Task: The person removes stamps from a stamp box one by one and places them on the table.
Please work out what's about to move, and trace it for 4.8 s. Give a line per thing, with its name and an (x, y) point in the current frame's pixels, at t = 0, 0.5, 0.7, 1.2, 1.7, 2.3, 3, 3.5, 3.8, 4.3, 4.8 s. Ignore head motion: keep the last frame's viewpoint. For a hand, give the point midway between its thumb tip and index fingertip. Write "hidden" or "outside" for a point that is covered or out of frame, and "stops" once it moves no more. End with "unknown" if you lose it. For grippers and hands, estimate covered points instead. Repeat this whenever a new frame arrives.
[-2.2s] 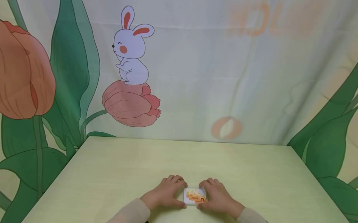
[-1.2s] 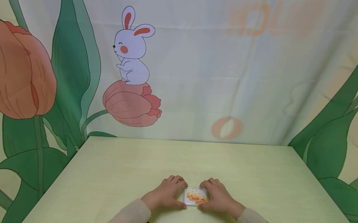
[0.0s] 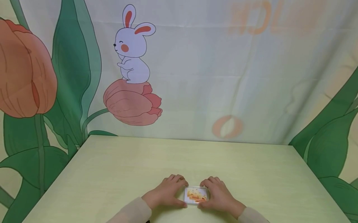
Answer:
clear plastic box lid: (196, 195) (197, 194) (197, 194) (198, 193) (201, 192) (206, 192) (213, 192) (219, 191) (222, 193) (224, 194) (224, 194)
right hand: (193, 187) (194, 187) (194, 187) (195, 186) (197, 184) (201, 184) (207, 184) (212, 184) (215, 184) (218, 187) (218, 187)

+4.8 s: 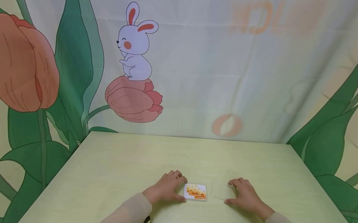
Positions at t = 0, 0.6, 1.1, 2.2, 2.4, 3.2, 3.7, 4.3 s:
right hand: (217, 184) (217, 183) (217, 183) (212, 172) (210, 172) (201, 172) (196, 174) (195, 178)

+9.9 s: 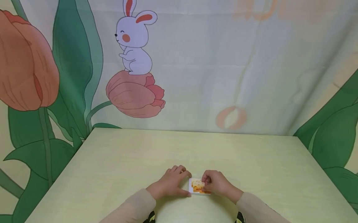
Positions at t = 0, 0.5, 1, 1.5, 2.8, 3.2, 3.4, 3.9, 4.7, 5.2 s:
yellow and orange stamp: (199, 186) (200, 185) (201, 183) (201, 182) (196, 203) (193, 210) stops
right hand: (196, 178) (199, 176) (200, 175) (200, 174) (196, 194) (194, 200) (194, 201) (192, 200) (191, 199) (191, 192)

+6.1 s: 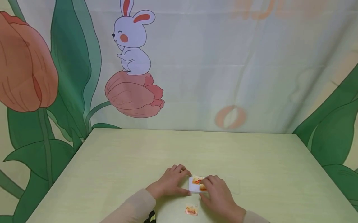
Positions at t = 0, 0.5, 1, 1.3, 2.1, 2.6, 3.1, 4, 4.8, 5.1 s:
right hand: (194, 180) (198, 176) (200, 176) stops

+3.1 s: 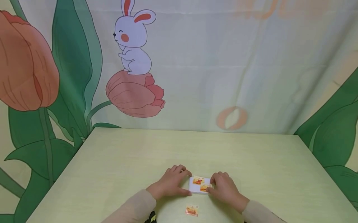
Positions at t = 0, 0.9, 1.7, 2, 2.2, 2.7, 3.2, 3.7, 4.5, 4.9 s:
yellow and orange stamp: (205, 187) (205, 187) (205, 187) (205, 188) (205, 188) (206, 188) (206, 187) (205, 188) (208, 201) (208, 209)
right hand: (202, 179) (202, 179) (200, 178) (201, 178) (201, 177) (201, 176) (201, 175) (201, 175) (202, 187) (202, 193)

